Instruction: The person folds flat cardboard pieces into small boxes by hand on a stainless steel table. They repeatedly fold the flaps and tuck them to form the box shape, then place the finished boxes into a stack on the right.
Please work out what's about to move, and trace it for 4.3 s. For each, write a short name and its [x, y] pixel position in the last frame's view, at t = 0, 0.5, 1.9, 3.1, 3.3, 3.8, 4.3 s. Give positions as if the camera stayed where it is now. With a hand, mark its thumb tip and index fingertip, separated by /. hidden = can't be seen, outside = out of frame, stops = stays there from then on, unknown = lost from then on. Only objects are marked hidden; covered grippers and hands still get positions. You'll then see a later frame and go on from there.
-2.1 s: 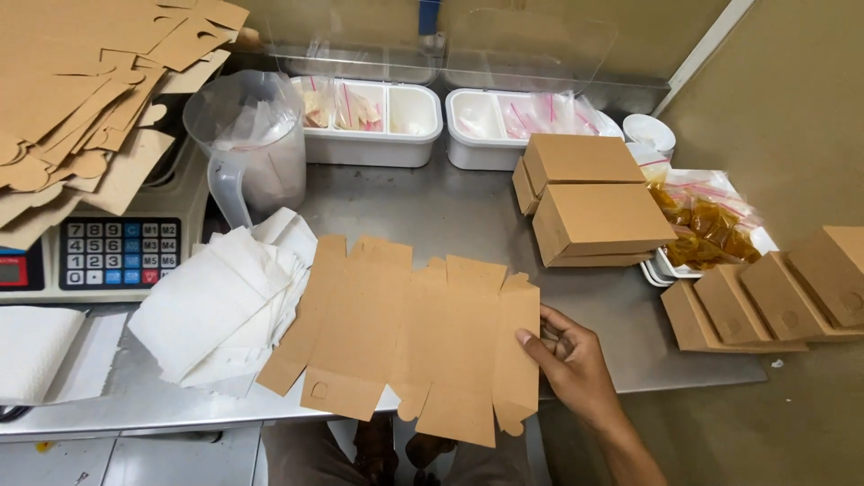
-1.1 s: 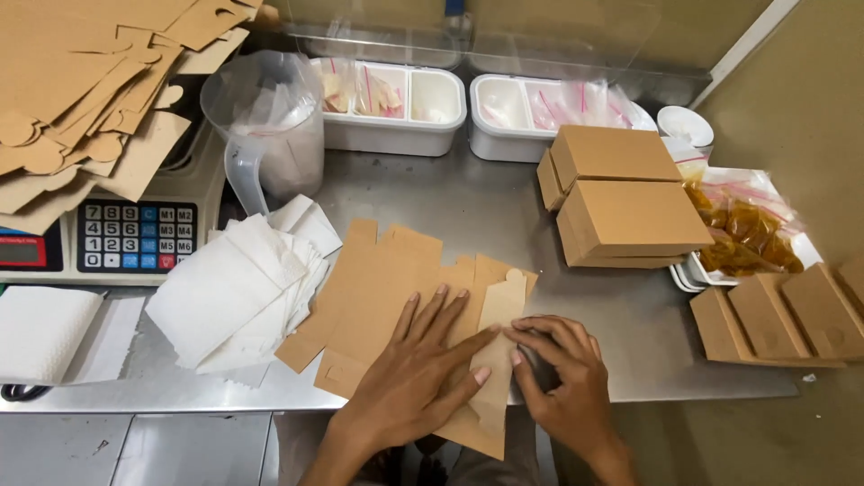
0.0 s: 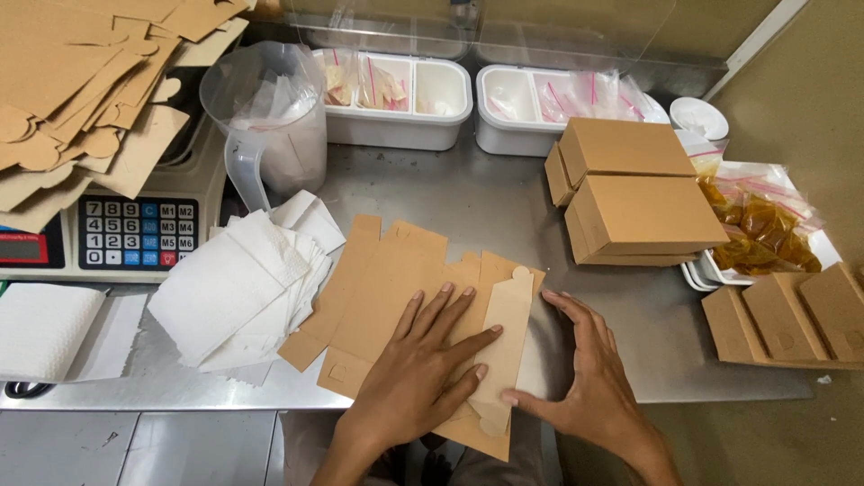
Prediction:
flat brown cardboard box blank: [416, 328] [416, 329] [485, 370] [428, 315] [428, 313] [459, 312] [453, 278]
left hand: [485, 369]/[501, 326] [486, 371]/[502, 328] [483, 426]/[487, 445] [492, 357]/[500, 327] [481, 352]/[496, 329] [492, 375]/[510, 334] [502, 347]/[484, 301]
right hand: [503, 400]/[547, 294] [512, 362]/[546, 295] [684, 474]/[631, 401] [523, 356]/[516, 337] [517, 354]/[509, 337] [585, 331]/[579, 313] [539, 376]/[535, 341]

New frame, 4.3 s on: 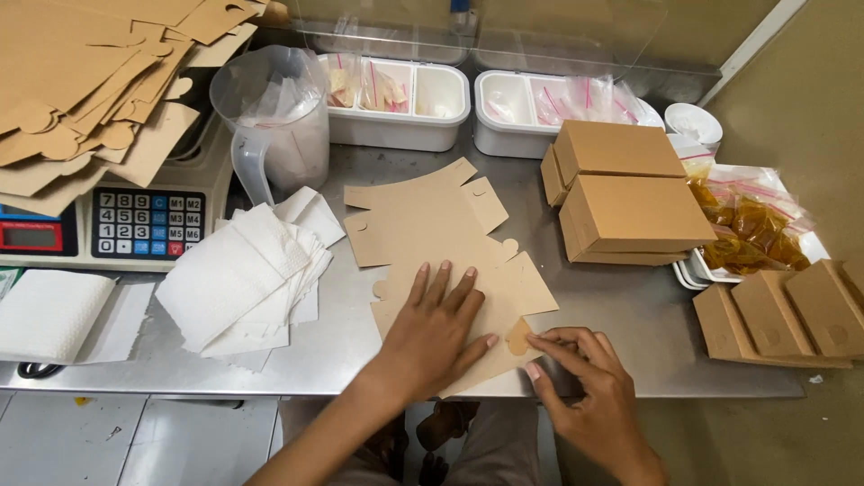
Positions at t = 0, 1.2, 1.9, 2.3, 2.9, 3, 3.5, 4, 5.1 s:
left hand: [496, 341]/[479, 297] [497, 330]/[481, 281] [497, 330]/[482, 285] [496, 333]/[481, 287] [408, 366]/[403, 352] [389, 376]/[373, 359] [437, 397]/[424, 369] [423, 373]/[428, 365] [423, 342]/[426, 314]
right hand: [530, 369]/[527, 335] [523, 362]/[512, 317] [510, 324]/[512, 307] [521, 359]/[513, 312] [512, 332]/[515, 307] [510, 333]/[509, 307] [516, 327]/[487, 303] [447, 354]/[484, 302] [449, 353]/[484, 302]

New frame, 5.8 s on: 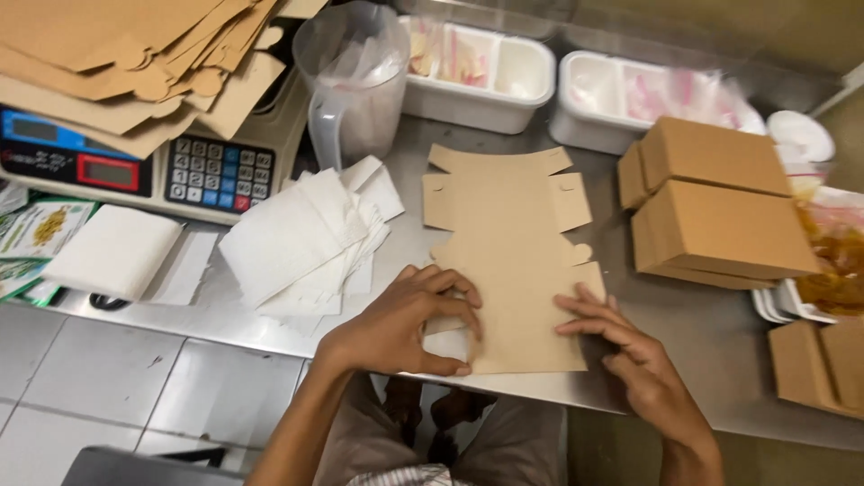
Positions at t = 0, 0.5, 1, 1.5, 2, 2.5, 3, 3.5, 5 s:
flat brown cardboard box blank: [506, 257] [519, 253] [521, 249] [522, 247] [517, 247] [509, 243] [511, 244] [510, 246] [498, 247]
left hand: [465, 374]/[476, 345] [480, 330]/[470, 325] [472, 303]/[472, 289] [466, 320]/[511, 300] [596, 393]/[578, 308] [583, 385]/[563, 310] [582, 388]/[562, 315] [552, 372]/[541, 328] [439, 337]/[437, 304]
right hand: [600, 356]/[558, 337] [604, 347]/[596, 312] [594, 328]/[595, 325] [615, 336]/[620, 291] [583, 329]/[593, 294] [571, 311]/[590, 272] [574, 296]/[581, 273] [554, 328]/[582, 259] [560, 330]/[494, 280]

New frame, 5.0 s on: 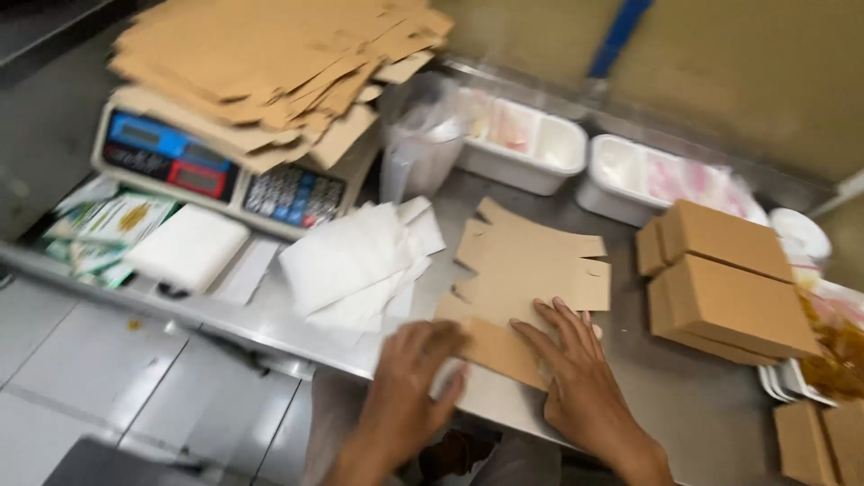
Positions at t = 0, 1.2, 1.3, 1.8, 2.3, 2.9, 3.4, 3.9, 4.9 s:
flat brown cardboard box blank: [524, 294] [508, 293] [509, 294] [508, 291] [506, 290] [512, 288] [525, 292] [530, 292] [532, 293]
left hand: [465, 367]/[467, 337] [441, 348]/[418, 321] [438, 350]/[419, 336] [429, 353]/[425, 317] [433, 342]/[424, 293] [461, 342]/[449, 326] [460, 312]/[455, 316] [458, 349]/[458, 318] [465, 317]/[463, 315]
right hand: [569, 381]/[515, 325] [544, 370]/[481, 330] [549, 376]/[487, 332] [549, 368]/[483, 333] [549, 371]/[483, 333] [551, 379]/[476, 337] [553, 382]/[482, 335] stops

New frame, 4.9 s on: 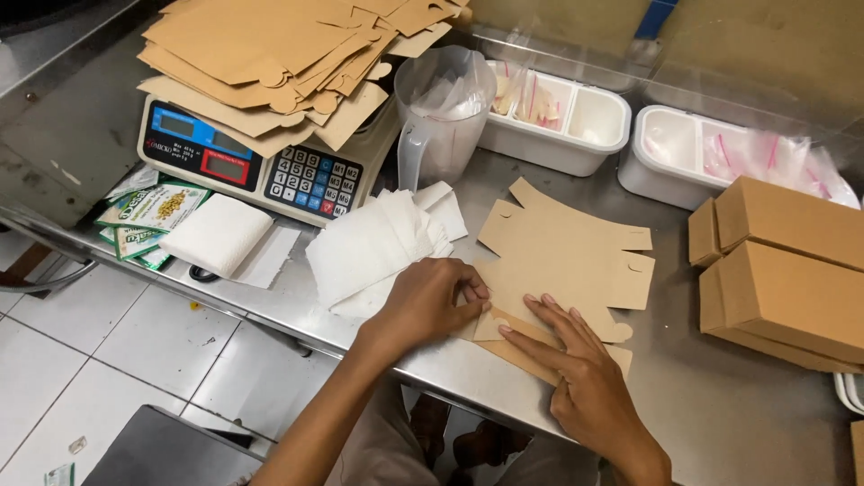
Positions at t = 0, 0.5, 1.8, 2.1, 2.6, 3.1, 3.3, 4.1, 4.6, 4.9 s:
flat brown cardboard box blank: [558, 281] [558, 283] [555, 311] [558, 312] [552, 311] [550, 313] [549, 311] [547, 314] [590, 350] [597, 349]
left hand: [484, 305]/[482, 304] [504, 363]/[483, 299] [474, 374]/[512, 359] [532, 440]/[546, 400] [532, 429]/[545, 421] [544, 445]/[547, 405] [532, 450]/[545, 399] [573, 413]/[571, 403] [530, 475]/[579, 437] [553, 435]/[572, 425]
right hand: [578, 377]/[503, 325] [581, 355]/[550, 312] [577, 413]/[578, 378] [652, 433]/[648, 403] [644, 442]/[634, 403] [596, 396]/[563, 367] [604, 399]/[575, 370] [632, 441]/[638, 414] [705, 467]/[676, 465] outside/[619, 481]

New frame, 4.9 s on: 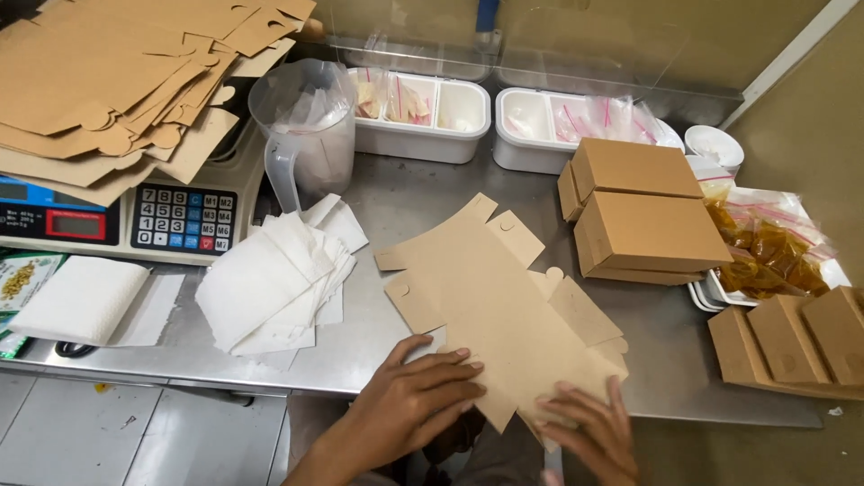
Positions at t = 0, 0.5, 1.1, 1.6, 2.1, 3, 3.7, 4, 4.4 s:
flat brown cardboard box blank: [495, 315] [460, 308] [449, 300] stops
left hand: [470, 403]/[485, 389] [501, 380]/[498, 377] [487, 362]/[490, 361] [485, 368]/[491, 367] [489, 368]/[493, 367] [488, 385]/[494, 368] [481, 394]/[492, 372] [481, 384]/[502, 360] [474, 371]/[500, 363]
right hand: [540, 479]/[537, 426] [548, 409]/[535, 412] [530, 380]/[535, 375] [518, 388]/[522, 389] [507, 387]/[514, 382] [495, 392]/[511, 363] [514, 396]/[530, 334] [577, 349]/[601, 307] [590, 328]/[588, 297]

